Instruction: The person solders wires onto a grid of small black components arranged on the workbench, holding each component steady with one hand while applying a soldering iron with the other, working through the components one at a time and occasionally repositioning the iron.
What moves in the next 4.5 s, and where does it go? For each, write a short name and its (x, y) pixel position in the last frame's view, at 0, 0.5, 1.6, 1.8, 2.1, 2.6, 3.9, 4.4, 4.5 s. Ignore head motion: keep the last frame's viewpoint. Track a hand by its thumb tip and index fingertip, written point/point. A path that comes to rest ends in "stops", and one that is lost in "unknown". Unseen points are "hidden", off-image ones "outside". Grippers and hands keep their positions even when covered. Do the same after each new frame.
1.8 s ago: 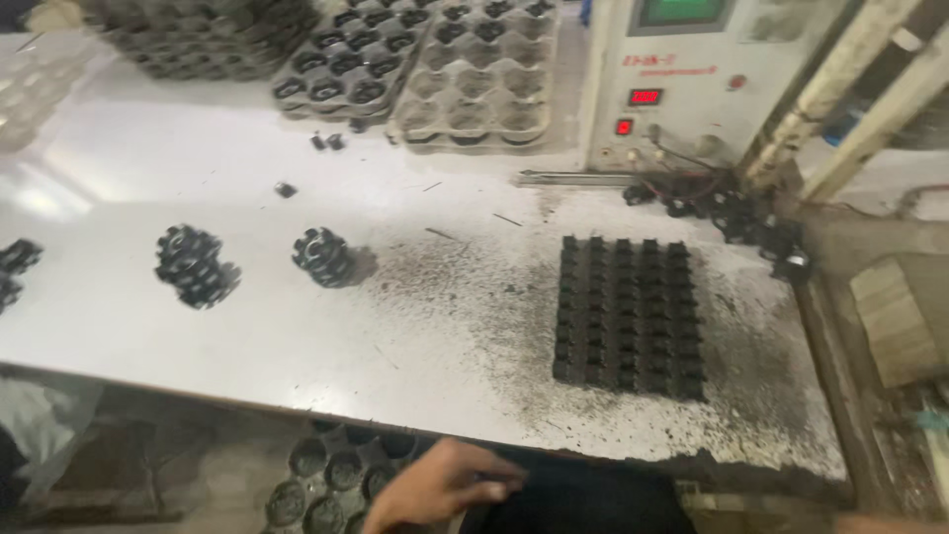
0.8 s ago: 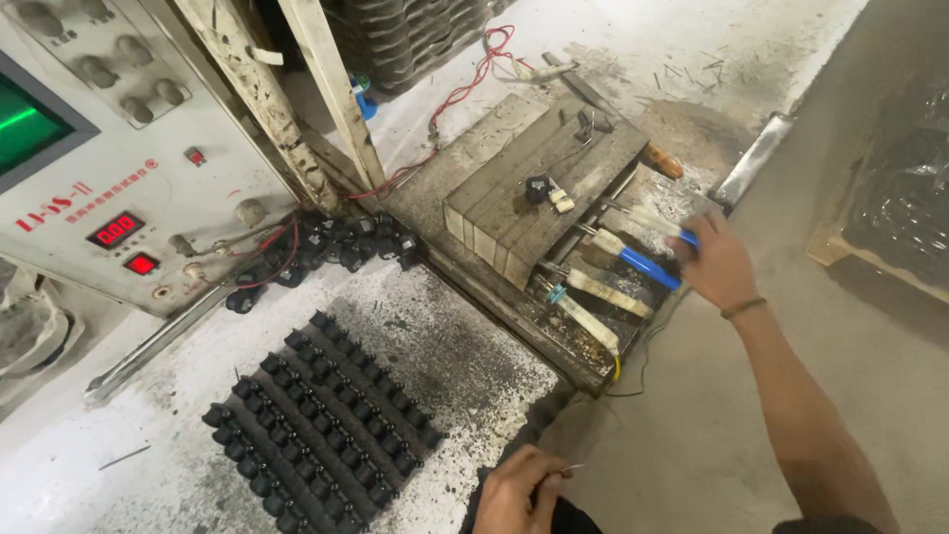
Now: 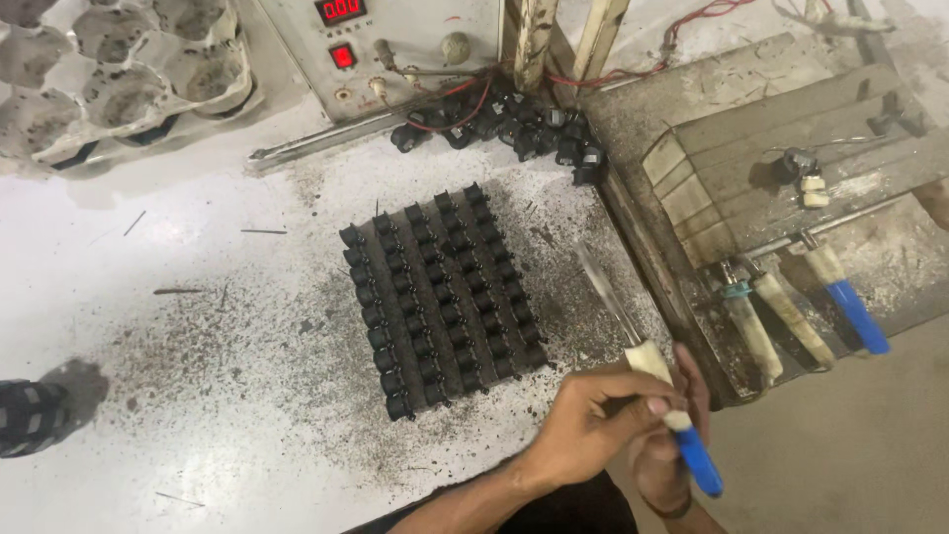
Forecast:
blue-handled soldering iron: (657, 378) (699, 435) (695, 408) (679, 393) (673, 390) (647, 383) (656, 331) (646, 329) (639, 328)
thin solder wire: (660, 406) (532, 356) (508, 362) (527, 339) (533, 339) (534, 335) (503, 288) (520, 296) (518, 295)
left hand: (657, 401)/(672, 393) (524, 371)/(531, 350) (500, 368)/(509, 347) (503, 370)/(520, 329) (517, 364)/(525, 337) (520, 364)/(531, 331) (480, 317)/(490, 292) (499, 314)/(510, 303) (497, 313)/(507, 303)
right hand: (669, 436)/(682, 354) (686, 445)/(684, 410) (683, 417)/(676, 379) (675, 408)/(668, 374) (671, 408)/(666, 372) (633, 401)/(629, 367) (661, 338)/(648, 314) (644, 334)/(637, 310) (637, 335)/(633, 308)

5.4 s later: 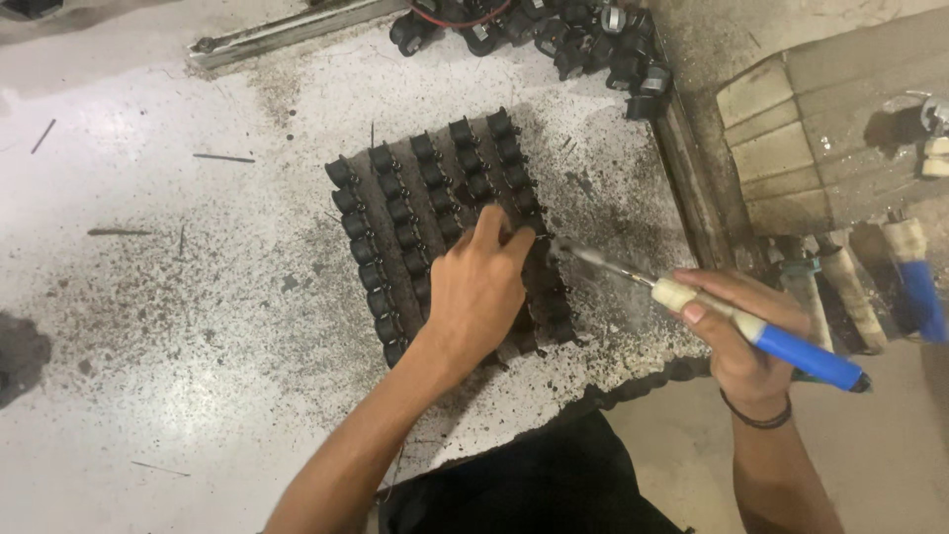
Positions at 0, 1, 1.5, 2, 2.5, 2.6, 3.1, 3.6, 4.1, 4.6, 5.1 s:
blue-handled soldering iron: (712, 310) (708, 280) (699, 271) (694, 248) (691, 232) (687, 227) (679, 209) (680, 200) (651, 192) (673, 168) (658, 157)
thin solder wire: (537, 234) (530, 209) (534, 207) (536, 206) (520, 179) (525, 182) (525, 178) (511, 152) (523, 152) (371, 375) (399, 375)
left hand: (510, 257)/(530, 234) (499, 230)/(520, 202) (513, 224)/(522, 216) (520, 228)/(530, 207) (496, 197)/(509, 188) (501, 200)/(511, 194) (509, 199)/(516, 181) (488, 173)/(499, 164) (504, 181)/(513, 159) (467, 106)/(480, 81) (494, 145)/(499, 135)
right hand: (699, 309)/(690, 278) (691, 268)/(684, 243) (681, 263)/(677, 229) (654, 246)/(654, 213) (673, 226)/(665, 197) (666, 218)/(659, 190) (638, 211)/(636, 177) (658, 193)/(653, 165) (614, 188)/(615, 151) (648, 161)/(644, 131) (628, 157)/(626, 123)

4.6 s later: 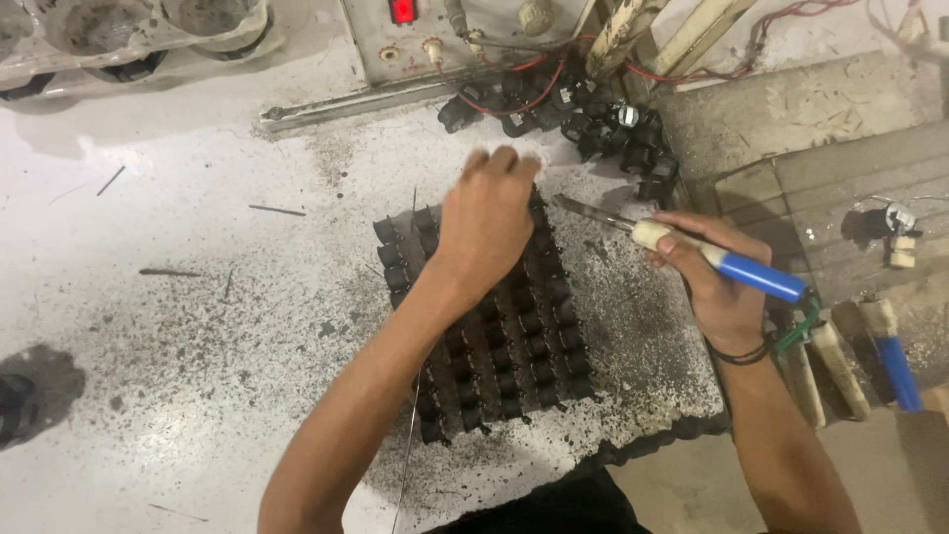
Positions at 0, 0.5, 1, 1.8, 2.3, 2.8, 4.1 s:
blue-handled soldering iron: (687, 248) (674, 238) (668, 225) (716, 262) (651, 248) (632, 239) (635, 269)
left hand: (513, 185)/(526, 167) (524, 214)/(528, 205) (532, 210)/(534, 200) (529, 201)/(526, 191) (479, 215)/(487, 207) (490, 224)/(495, 215) (499, 242)/(501, 240)
right hand: (665, 241)/(661, 215) (649, 236)/(646, 208) (637, 223)/(638, 198) (697, 253)/(695, 225) (630, 244)/(627, 218) (607, 237)/(606, 208) (605, 264)/(606, 236)

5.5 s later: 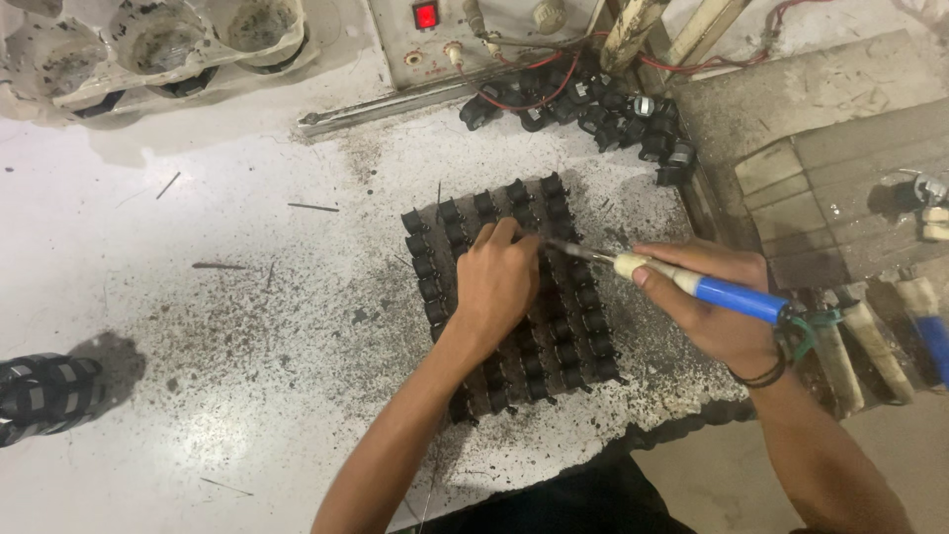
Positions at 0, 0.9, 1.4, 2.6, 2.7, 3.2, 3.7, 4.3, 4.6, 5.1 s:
blue-handled soldering iron: (666, 276) (687, 315) (671, 312) (698, 343) (695, 339) (683, 339) (712, 365) (693, 377) (682, 372) (703, 355)
thin solder wire: (434, 472) (438, 471) (436, 475) (553, 289) (554, 288) (560, 286) (550, 316) (566, 313) (568, 304) outside
left hand: (525, 251)/(530, 245) (528, 276)/(535, 265) (532, 279)/(532, 277) (540, 301)/(545, 294) (539, 302)/(544, 295) (545, 307)/(554, 288) (532, 325)/(539, 311) (555, 333)/(554, 329) (557, 327)/(555, 322) outside/(200, 504)
right hand: (636, 271)/(636, 244) (668, 309)/(666, 284) (643, 305)/(647, 275) (675, 338)/(676, 306) (672, 334)/(670, 304) (650, 335)/(651, 300) (693, 359)/(689, 329) (665, 373)/(666, 338) (648, 382)/(648, 349) (705, 353)/(688, 322)

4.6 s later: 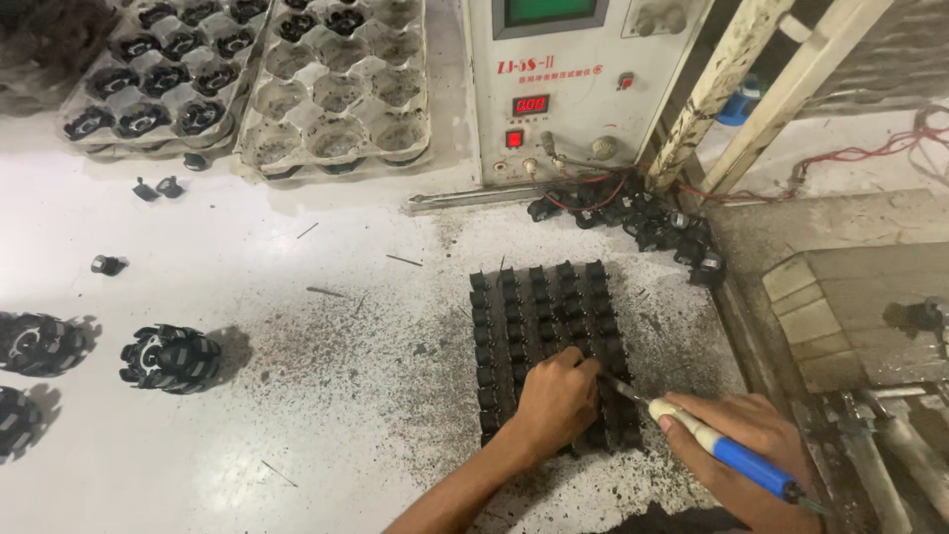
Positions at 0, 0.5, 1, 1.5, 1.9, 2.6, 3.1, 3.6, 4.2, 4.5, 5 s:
blue-handled soldering iron: (692, 427) (723, 432) (744, 483) (724, 469) (716, 462) (752, 510) (733, 505) (737, 500) (769, 503) outside outside
thin solder wire: (599, 369) (287, 455) (491, 441) (494, 441) (498, 444) (591, 422) (491, 480) (496, 482) (563, 401) (456, 528) (474, 527)
left hand: (587, 389)/(586, 384) (286, 450)/(305, 408) (572, 403)/(585, 394) (577, 405)/(587, 395) (580, 409)/(589, 402) (572, 435)/(582, 418) (586, 434)/(590, 424) (590, 432)/(594, 425) (561, 404)/(559, 398) (581, 453)/(589, 439) (592, 461)/(597, 451)
right hand: (661, 432)/(663, 403) (722, 427)/(710, 400) (723, 476)/(717, 445) (699, 455)/(699, 425) (687, 448)/(687, 420) (731, 495)/(727, 463) (712, 491)/(712, 461) (714, 487)/(711, 454) (739, 485)/(735, 455) outside/(737, 507) (713, 530)/(717, 499)

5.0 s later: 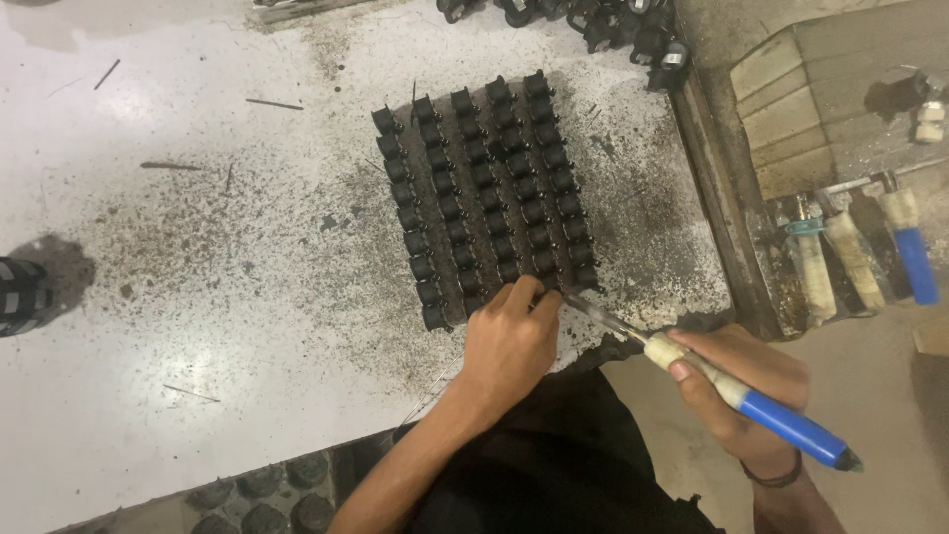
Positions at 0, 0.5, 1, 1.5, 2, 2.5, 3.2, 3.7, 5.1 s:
blue-handled soldering iron: (703, 374) (703, 381) (673, 393) (648, 385) (642, 387) (662, 357) (613, 361) (623, 352) outside
thin solder wire: (432, 402) (442, 402) (396, 418) (401, 409) (408, 411) (506, 284) (519, 282) (508, 278) (685, 362)
cream soldering iron with teal collar: (814, 270) (814, 270) (814, 270) (814, 270) (814, 270) (814, 270) (814, 270) (814, 270) (834, 314)
stained cream-handled soldering iron: (854, 260) (854, 260) (854, 260) (854, 260) (854, 260) (854, 260) (854, 260) (854, 260) (894, 311)
left hand: (548, 313)/(553, 302) (558, 302)/(563, 289) (497, 329)/(504, 309) (511, 325)/(514, 311) (520, 323)/(520, 313) (488, 308)/(495, 281) (512, 298)/(512, 285) (501, 293)/(504, 280) (666, 364)/(673, 359)
right hand: (676, 360)/(681, 330) (665, 366)/(670, 334) (662, 385)/(657, 352) (640, 373)/(642, 342) (623, 374)/(627, 343) (660, 349)/(658, 317) (605, 352)/(610, 319) (604, 349)/(609, 313) (816, 313)/(850, 309)

